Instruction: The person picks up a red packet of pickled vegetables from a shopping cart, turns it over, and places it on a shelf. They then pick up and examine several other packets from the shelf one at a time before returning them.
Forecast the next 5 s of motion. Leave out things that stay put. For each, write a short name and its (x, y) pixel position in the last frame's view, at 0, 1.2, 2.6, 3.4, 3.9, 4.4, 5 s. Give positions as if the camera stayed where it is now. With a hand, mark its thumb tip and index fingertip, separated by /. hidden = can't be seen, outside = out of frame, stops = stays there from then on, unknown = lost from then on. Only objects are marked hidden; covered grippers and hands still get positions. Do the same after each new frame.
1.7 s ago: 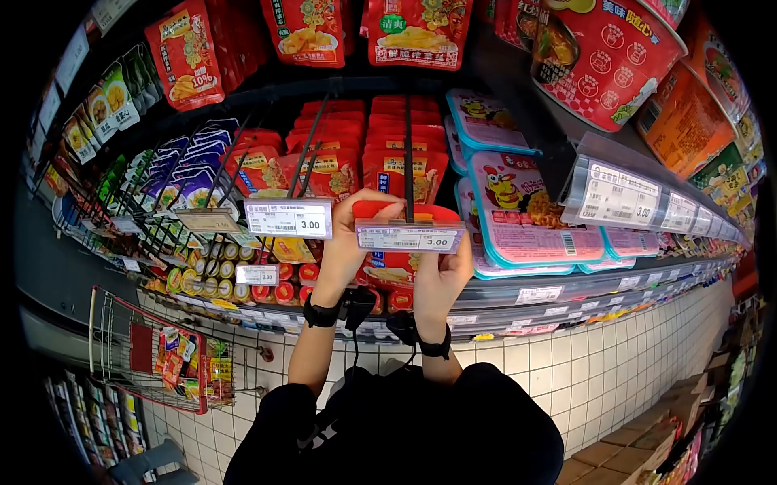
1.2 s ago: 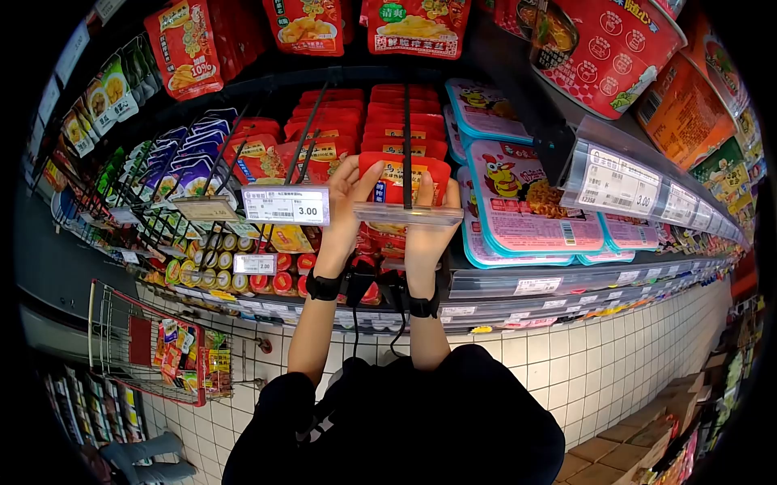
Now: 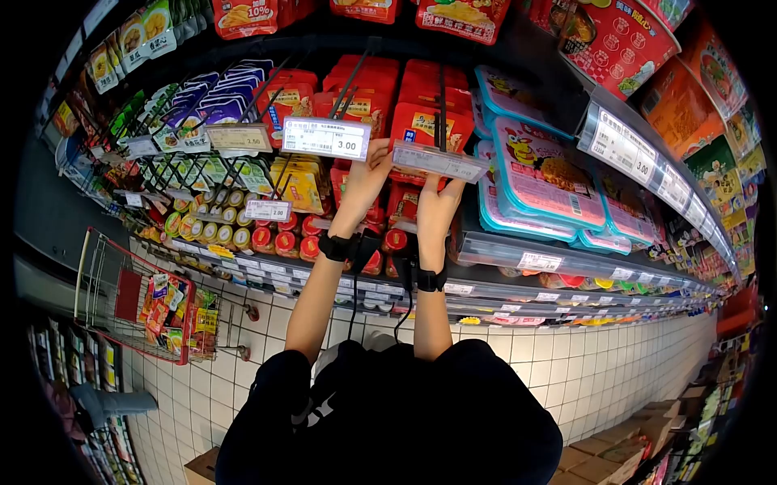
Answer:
left hand: (395, 152)/(395, 140) (190, 341)/(195, 323) (120, 394)/(122, 388) (107, 332)/(109, 328) (134, 309)/(134, 309) (147, 308)/(139, 293) (156, 310)/(154, 313)
right hand: (436, 164)/(461, 150) (317, 331)/(319, 318) (159, 315)/(159, 309) (131, 308)/(134, 304) (130, 322)/(132, 318) (140, 335)/(143, 333) (135, 339)/(138, 336)

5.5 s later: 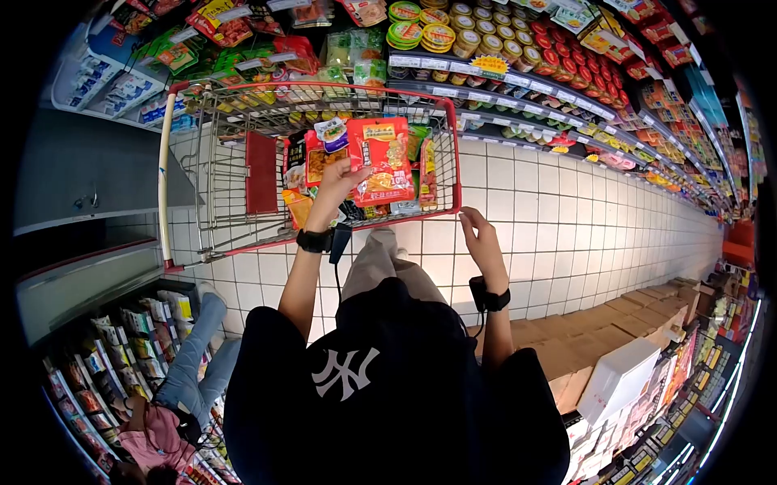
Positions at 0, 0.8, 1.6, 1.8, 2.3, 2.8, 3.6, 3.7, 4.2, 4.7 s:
red Wujiang pickled vegetable packet with dark label: (380, 160) (420, 275) (378, 272) (337, 254) (288, 212) (287, 205) (352, 207) (360, 213) (460, 248) (570, 232)
left hand: (369, 168)/(370, 163) (380, 413)/(392, 384) (280, 422)/(290, 400) (224, 395)/(224, 369) (160, 323)/(160, 293) (155, 308)/(156, 273) (212, 288)/(228, 251) (220, 297)/(238, 264) (451, 305)/(467, 285) (625, 282)/(628, 267)
right hand: (464, 214)/(463, 208) (465, 389)/(476, 356) (400, 434)/(412, 420) (340, 418)/(352, 406) (245, 344)/(262, 342) (240, 333)/(252, 327) (333, 342)/(341, 331) (357, 341)/(363, 332) (546, 329)/(547, 311) (667, 286)/(660, 281)

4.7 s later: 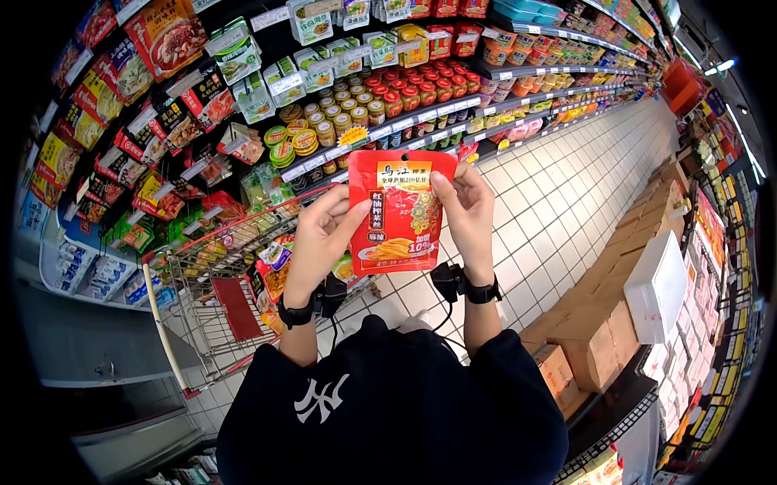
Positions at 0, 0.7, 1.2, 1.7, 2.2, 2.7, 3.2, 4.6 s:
red Wujiang pickled vegetable packet with dark label: (398, 211) (451, 176) (505, 211) (532, 201) (527, 133) (515, 92) (504, 68) (515, 25)
left hand: (365, 204)/(370, 194) (424, 175)/(420, 163) (500, 190)/(494, 183) (531, 185)/(525, 185) (527, 121)/(522, 125) (513, 80)/(509, 83) (497, 62)/(494, 63) (509, 21)/(506, 23)
right hand: (435, 173)/(435, 176) (486, 197)/(474, 194) (527, 212)/(518, 208) (543, 191)/(537, 189) (535, 123)/(534, 128) (523, 83)/(521, 88) (507, 61)/(505, 65) (520, 25)/(516, 25)

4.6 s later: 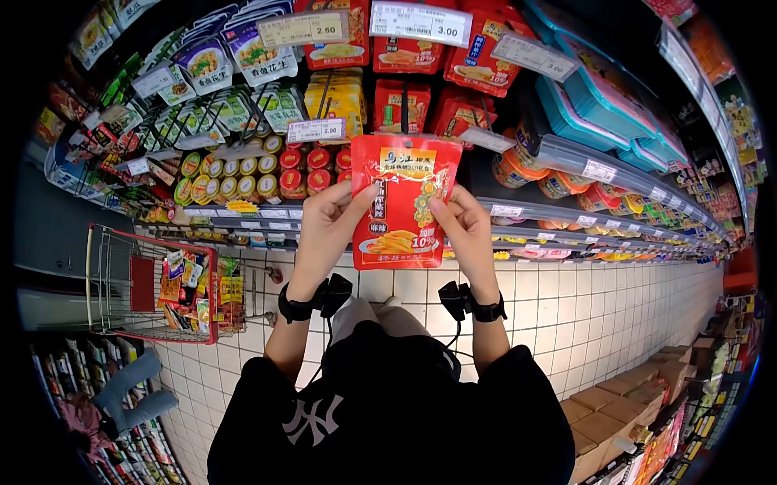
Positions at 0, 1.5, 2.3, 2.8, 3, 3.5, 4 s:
red Wujiang pickled vegetable packet with dark label: (402, 201) (391, 254) (376, 288) (376, 335) (378, 344) (422, 299) (469, 229)
left hand: (372, 190)/(381, 184) (372, 249)/(377, 241) (363, 281)/(366, 281) (369, 328)/(370, 324) (372, 334)/(374, 331) (419, 282)/(419, 282) (471, 209)/(468, 210)
right hand: (433, 201)/(427, 191) (412, 255)/(417, 252) (388, 287)/(392, 286) (386, 334)/(392, 332) (391, 343)/(397, 340) (436, 285)/(433, 281) (479, 215)/(475, 211)

